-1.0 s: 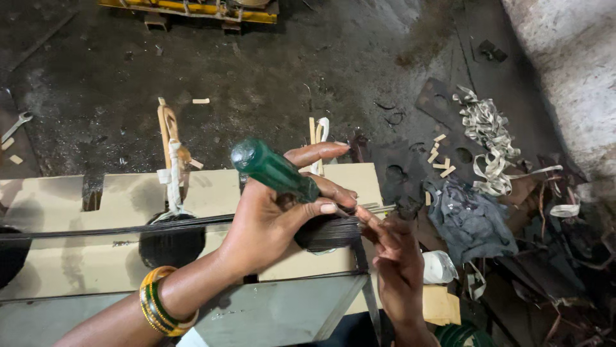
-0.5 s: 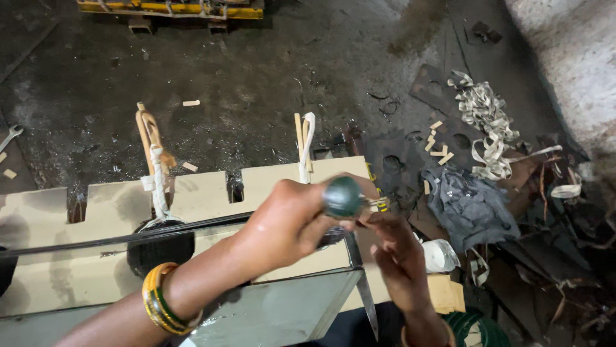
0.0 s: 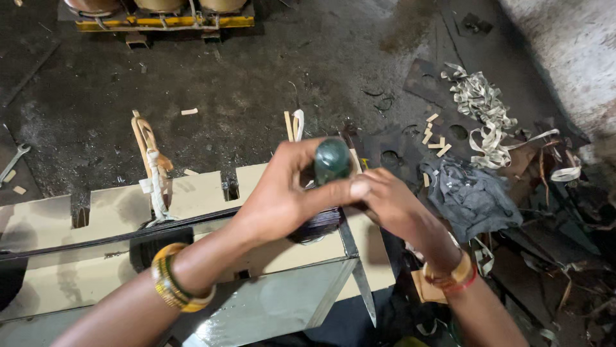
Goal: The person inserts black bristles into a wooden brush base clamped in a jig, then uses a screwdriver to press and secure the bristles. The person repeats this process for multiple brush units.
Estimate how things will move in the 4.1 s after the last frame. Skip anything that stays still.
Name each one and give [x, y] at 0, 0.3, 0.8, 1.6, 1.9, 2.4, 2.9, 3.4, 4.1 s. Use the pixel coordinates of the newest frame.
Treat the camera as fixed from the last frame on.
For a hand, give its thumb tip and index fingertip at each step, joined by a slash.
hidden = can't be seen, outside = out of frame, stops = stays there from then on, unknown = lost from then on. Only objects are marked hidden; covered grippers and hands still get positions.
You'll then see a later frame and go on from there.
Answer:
green-handled screwdriver: [332, 166] [332, 184] [319, 251] [175, 168] [176, 212] stops
thin wooden spacer strips: [402, 163] [424, 145] [346, 192] [332, 206] stops
long grey metal lamination sheet: [212, 314] [212, 314] [212, 314] [212, 314] [212, 314] [185, 307] [174, 312] [206, 304] [209, 303]
left hand: [366, 189]/[357, 190] [370, 182]/[334, 208] [358, 222]/[328, 242] [172, 183]/[168, 164] [175, 253]/[173, 229] outside/[256, 295] outside/[251, 295] [149, 326]/[156, 299] [81, 345]/[61, 334]
right hand: [356, 197]/[348, 185] [422, 171]/[420, 167] [362, 199]/[354, 186] [359, 233]/[360, 209] [371, 274]/[364, 258] [378, 294]/[369, 269] [376, 282]/[383, 261] [350, 294]/[357, 286] [350, 305]/[356, 289]

